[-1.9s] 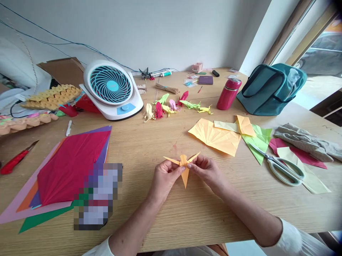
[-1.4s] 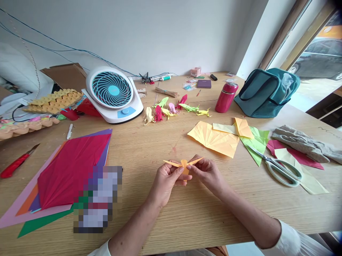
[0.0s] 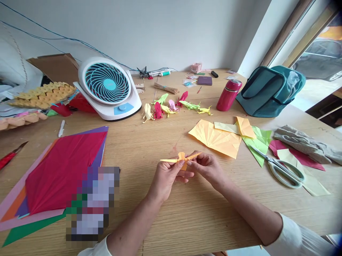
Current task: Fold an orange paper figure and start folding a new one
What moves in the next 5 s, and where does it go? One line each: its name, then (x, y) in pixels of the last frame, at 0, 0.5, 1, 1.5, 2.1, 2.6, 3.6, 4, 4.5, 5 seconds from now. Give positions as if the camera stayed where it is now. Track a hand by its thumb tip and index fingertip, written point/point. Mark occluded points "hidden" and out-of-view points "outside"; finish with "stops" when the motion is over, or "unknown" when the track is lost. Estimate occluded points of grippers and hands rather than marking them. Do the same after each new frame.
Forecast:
left hand: (189, 159)/(191, 158) (192, 163)/(191, 167) (193, 163)/(191, 168) (192, 164)/(186, 176) (188, 165)/(182, 175) (186, 163)/(182, 172) (185, 162)/(182, 165) (189, 165)/(187, 170) (191, 167)/(186, 172) (192, 167)/(187, 171)
right hand: (187, 162)/(188, 165) (188, 161)/(190, 163) (188, 162)/(189, 164) (188, 162)/(189, 165) (189, 163)/(191, 165) (190, 160)/(193, 162) (205, 146)/(207, 151) (188, 165)/(190, 164) (187, 166)/(191, 165) (187, 162)/(192, 165)

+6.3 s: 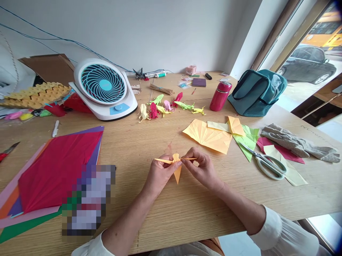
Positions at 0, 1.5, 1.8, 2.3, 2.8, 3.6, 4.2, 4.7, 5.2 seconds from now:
left hand: (183, 162)/(176, 169) (182, 160)/(183, 166) (181, 161)/(179, 165) (178, 160)/(177, 165) (181, 160)/(179, 166) (182, 163)/(177, 170) (184, 168)/(180, 171) (181, 166)/(178, 172) (184, 167)/(181, 171)
right hand: (181, 160)/(185, 164) (181, 159)/(183, 161) (179, 160)/(183, 163) (184, 162)/(179, 161) (187, 163)/(179, 164) (189, 167)/(182, 169) (189, 170)/(184, 172) (183, 164)/(186, 165) (183, 162)/(187, 163)

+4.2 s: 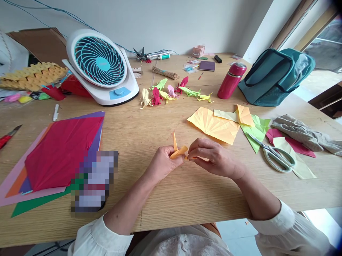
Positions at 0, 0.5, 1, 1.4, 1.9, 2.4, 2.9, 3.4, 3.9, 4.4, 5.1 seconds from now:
left hand: (188, 156)/(182, 160) (184, 155)/(181, 160) (187, 155)/(184, 159) (183, 153)/(184, 155) (185, 153)/(184, 155) (187, 153)/(184, 154) (186, 152)/(188, 153) (187, 154)/(185, 151) (193, 156)/(189, 146) (187, 152)/(187, 155) (187, 152)/(184, 157)
right hand: (193, 159)/(188, 160) (187, 153)/(190, 154) (187, 151)/(191, 152) (186, 150)/(188, 151) (186, 151)/(186, 143) (187, 150)/(187, 147) (189, 147)/(190, 142) (189, 149)/(189, 144) (190, 151)/(192, 145) (189, 148)/(189, 138) (186, 150)/(188, 152)

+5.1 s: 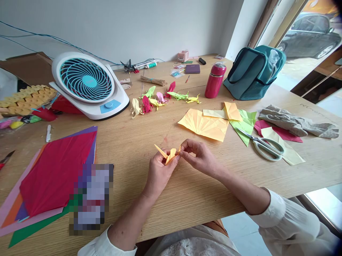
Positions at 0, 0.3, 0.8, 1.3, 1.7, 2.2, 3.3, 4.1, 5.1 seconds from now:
right hand: (177, 153)/(180, 155) (178, 152)/(180, 155) (182, 148)/(182, 148) (185, 153)/(177, 154) (185, 152)/(179, 154) (185, 153)/(180, 156) (181, 155)/(182, 157) stops

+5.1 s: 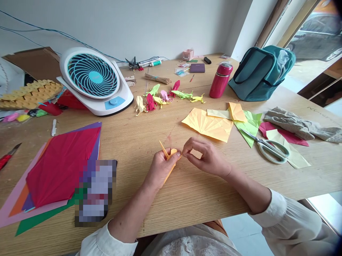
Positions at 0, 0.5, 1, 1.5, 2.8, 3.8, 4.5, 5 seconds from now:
orange folded paper figure: (172, 153) (172, 156) (173, 158) (171, 160) (179, 150) (183, 149) (186, 148) (184, 151)
left hand: (182, 152)/(179, 159) (179, 154)/(178, 160) (179, 155)/(179, 160) (179, 156)/(180, 161) (179, 148)/(176, 148) (180, 151)/(176, 151) (179, 153)/(183, 153) (180, 159)/(185, 162)
right hand: (185, 154)/(184, 157) (180, 155)/(185, 154) (183, 152)/(186, 146) (184, 153)/(180, 143) (179, 152)/(181, 152) (179, 151)/(181, 154) (182, 150)/(182, 156) (180, 155)/(191, 160)

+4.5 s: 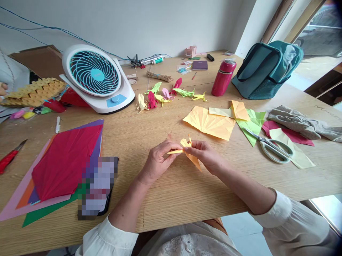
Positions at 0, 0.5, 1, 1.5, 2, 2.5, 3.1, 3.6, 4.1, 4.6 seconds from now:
left hand: (179, 151)/(183, 151) (180, 157)/(185, 160) (180, 151)/(181, 153) (180, 149)/(178, 151) (180, 148)/(176, 152) (173, 149)/(181, 148) (175, 149)/(180, 149) (174, 150)/(179, 149) (177, 150)/(179, 152) (178, 152)/(177, 156)
right hand: (182, 148)/(182, 154) (180, 153)/(191, 158) (180, 151)/(186, 155) (179, 154)/(189, 156) (179, 153)/(191, 156) (180, 155)/(187, 157) (180, 155)/(188, 157) (178, 154)/(186, 157) (181, 151)/(190, 155) (179, 153)/(190, 157)

